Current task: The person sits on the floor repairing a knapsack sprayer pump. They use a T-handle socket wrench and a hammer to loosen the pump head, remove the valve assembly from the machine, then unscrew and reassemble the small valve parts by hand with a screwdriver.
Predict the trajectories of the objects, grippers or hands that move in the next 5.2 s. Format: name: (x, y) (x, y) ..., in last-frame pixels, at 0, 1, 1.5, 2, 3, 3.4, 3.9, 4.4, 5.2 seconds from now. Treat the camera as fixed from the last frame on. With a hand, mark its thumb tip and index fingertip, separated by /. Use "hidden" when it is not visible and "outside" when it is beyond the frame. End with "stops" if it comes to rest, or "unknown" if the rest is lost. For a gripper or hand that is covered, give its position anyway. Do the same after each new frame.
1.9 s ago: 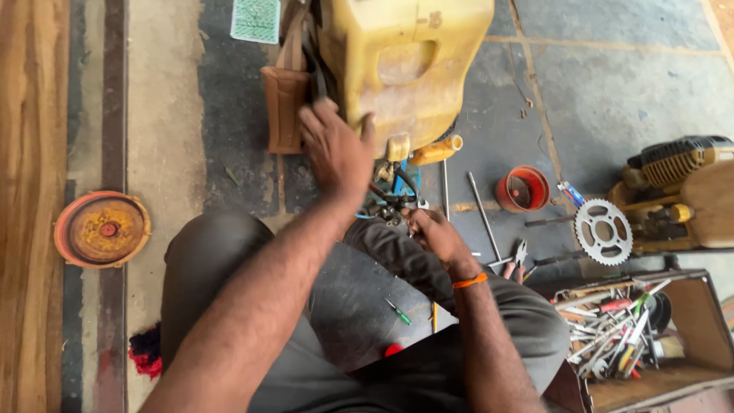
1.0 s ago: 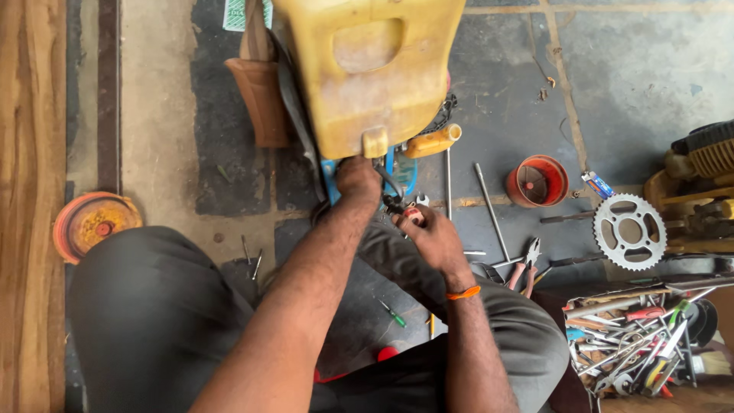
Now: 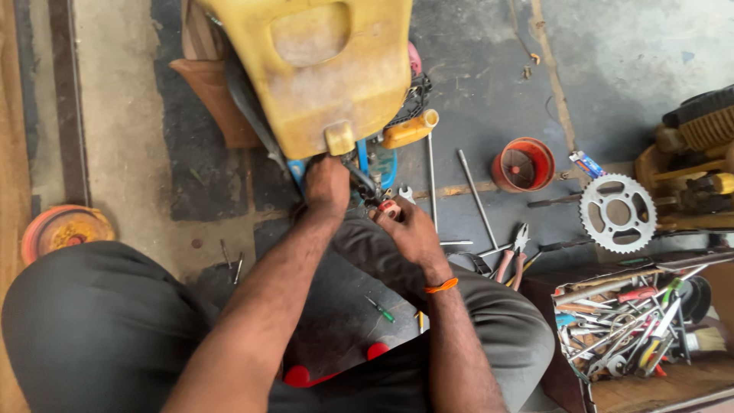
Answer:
metal pump valve assembly with orange pipe: (378, 203) (391, 196) (390, 203) (391, 195) (379, 218) (366, 224) stops
left hand: (337, 162)/(338, 164) (245, 234)/(243, 241) (398, 289)/(383, 236) (395, 272)/(390, 235) (365, 238)/(358, 229) (357, 232)/(355, 242) (354, 205)/(378, 222) (345, 198)/(368, 211) (352, 206)/(371, 211)
right hand: (373, 215)/(386, 212) (416, 197)/(412, 193) (401, 194)/(410, 197) (415, 179)/(405, 185) (410, 173)/(391, 181) (376, 193)/(365, 200) (381, 213)/(376, 213) (501, 269)/(527, 257) (538, 323)/(543, 302)

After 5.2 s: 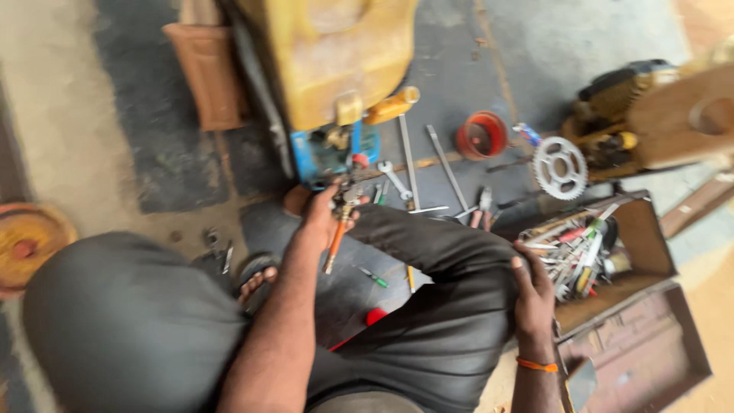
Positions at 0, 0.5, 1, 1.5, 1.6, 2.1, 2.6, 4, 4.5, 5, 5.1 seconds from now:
metal pump valve assembly with orange pipe: (346, 202) (334, 197) (305, 189) (336, 203) (337, 205) (346, 213) (349, 209) (367, 197) (366, 195) (362, 195) (361, 197)
T-handle socket wrench: (409, 163) (409, 163) (409, 163) (409, 163) (409, 163) (409, 163) (414, 138) (437, 196) (421, 181) (409, 167) (409, 169)
left hand: (336, 182)/(354, 186) (323, 180)/(339, 186) (301, 174)/(324, 183) (325, 184)/(346, 192) (324, 190)/(343, 195) (333, 199)/(352, 202) (335, 197)/(352, 202) (349, 182)/(359, 182) (348, 181)/(358, 179) (334, 166)/(356, 175) (333, 159)/(355, 172)
right hand: (518, 260)/(517, 245) (447, 262)/(433, 260) (420, 252)/(410, 256) (521, 145)/(516, 152) (478, 136)/(480, 134) (416, 202)/(426, 199) (399, 207)/(410, 203) (536, 154)/(544, 173) (507, 133)/(523, 152) (471, 119)/(502, 131) (475, 125)/(506, 140)

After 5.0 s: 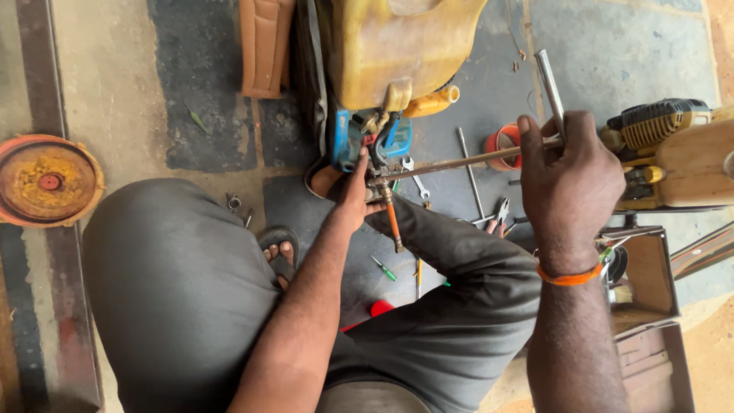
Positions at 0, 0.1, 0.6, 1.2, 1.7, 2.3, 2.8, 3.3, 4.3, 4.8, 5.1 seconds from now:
metal pump valve assembly with orange pipe: (382, 186) (381, 187) (387, 197) (385, 194) (380, 192) (380, 191) (378, 188) (376, 192) (354, 189) (350, 187) (347, 184)
T-handle socket wrench: (476, 159) (476, 162) (466, 165) (440, 161) (460, 186) (482, 164) (467, 180) (503, 189) (507, 166) (494, 176) (491, 171)
left hand: (361, 152)/(378, 166) (361, 145)/(379, 162) (370, 148)/(387, 178) (366, 149)/(388, 186) (366, 161)/(383, 180) (367, 173)/(387, 182) (364, 174)/(382, 185) (365, 175)/(383, 183) (344, 167)/(363, 181) (344, 161)/(356, 179) (340, 159)/(352, 176)
right hand: (521, 126)/(550, 143) (524, 132)/(552, 152) (499, 148)/(531, 165) (485, 120)/(499, 133) (541, 128)/(456, 153) (519, 143)/(535, 97) (536, 131)/(476, 116) (631, 158)/(547, 158) (556, 149)/(535, 119) (495, 141)/(495, 120) (497, 143)/(491, 116)

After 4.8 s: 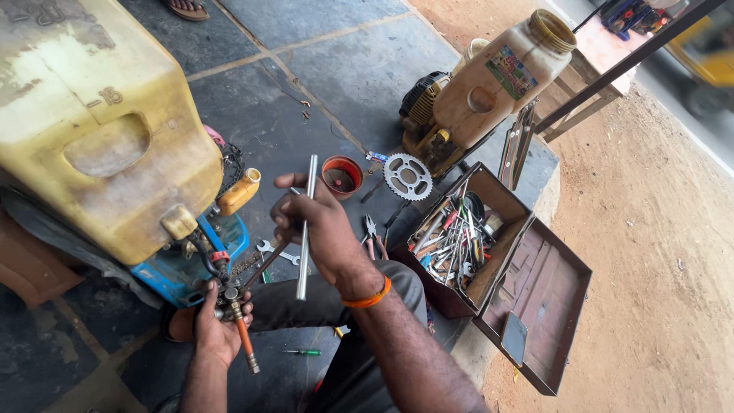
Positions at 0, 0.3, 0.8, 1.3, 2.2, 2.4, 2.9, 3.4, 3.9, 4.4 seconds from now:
metal pump valve assembly with orange pipe: (233, 299) (229, 298) (228, 299) (230, 300) (256, 296) (257, 290) (254, 292) (252, 293) (255, 290) (261, 286)
T-handle socket wrench: (275, 255) (278, 247) (261, 257) (287, 250) (316, 244) (310, 243) (303, 249) (308, 256) (285, 262) (298, 240)
left hand: (210, 282)/(235, 288) (206, 282)/(230, 288) (207, 284)/(231, 290) (208, 285)/(231, 285) (235, 284)/(257, 286) (231, 279)/(258, 278) (232, 278)/(258, 282) (232, 279)/(254, 281) (233, 278)/(252, 277) (238, 279)/(258, 274)
right hand: (296, 200)/(288, 183) (301, 199)/(287, 180) (267, 206)/(233, 178) (281, 224)/(291, 192) (359, 175)/(349, 177) (361, 178)/(355, 177) (338, 198)/(321, 181) (323, 225)/(296, 189) (311, 192)/(312, 162) (376, 191)/(326, 179)

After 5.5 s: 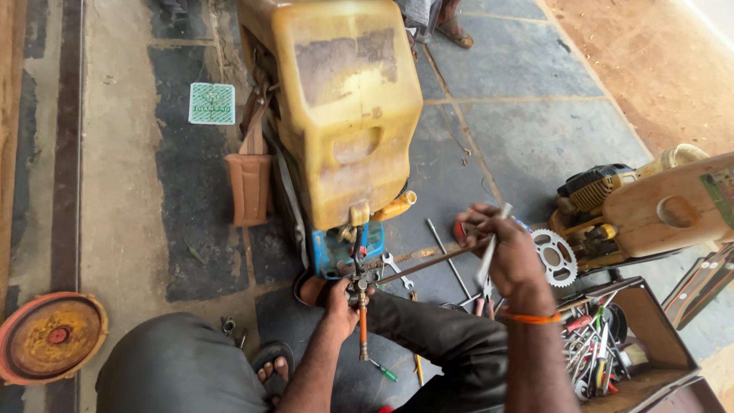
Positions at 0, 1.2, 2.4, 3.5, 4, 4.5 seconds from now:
T-handle socket wrench: (434, 262) (427, 260) (423, 252) (424, 270) (433, 258) (431, 263)
left hand: (351, 274)/(364, 274) (349, 277)/(363, 282) (338, 280)/(354, 283) (355, 273)/(365, 271) (366, 273)/(373, 280) (368, 274)/(373, 282)
right hand: (485, 216)/(474, 208) (496, 215)/(476, 214) (518, 229)/(462, 194) (448, 211)/(465, 187) (505, 203)/(474, 196) (483, 196)/(480, 184)

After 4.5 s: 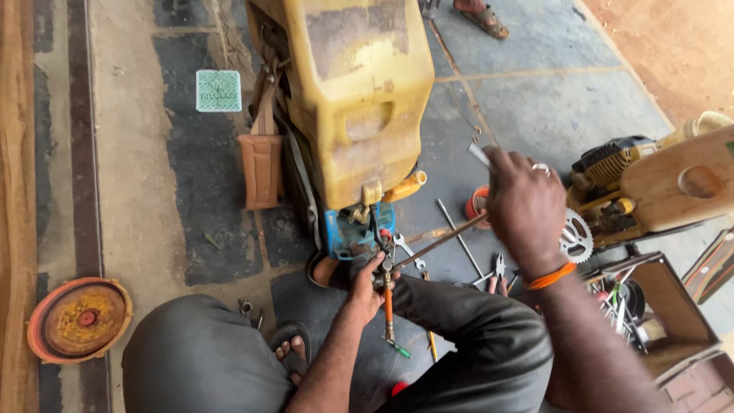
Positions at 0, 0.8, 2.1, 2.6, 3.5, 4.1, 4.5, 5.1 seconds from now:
T-handle socket wrench: (445, 239) (453, 222) (454, 239) (482, 249) (437, 259) (442, 259) (442, 265) (442, 265)
left hand: (381, 255)/(386, 262) (382, 252)/(390, 263) (379, 252)/(387, 261) (371, 252)/(383, 263) (362, 254)/(383, 270) stops
right hand: (498, 170)/(494, 157) (499, 194)/(508, 175) (524, 178)/(489, 183) (542, 198)/(513, 205) (440, 239)/(430, 238) (438, 235)/(440, 242) (392, 275)/(398, 270) (386, 270)/(393, 267)

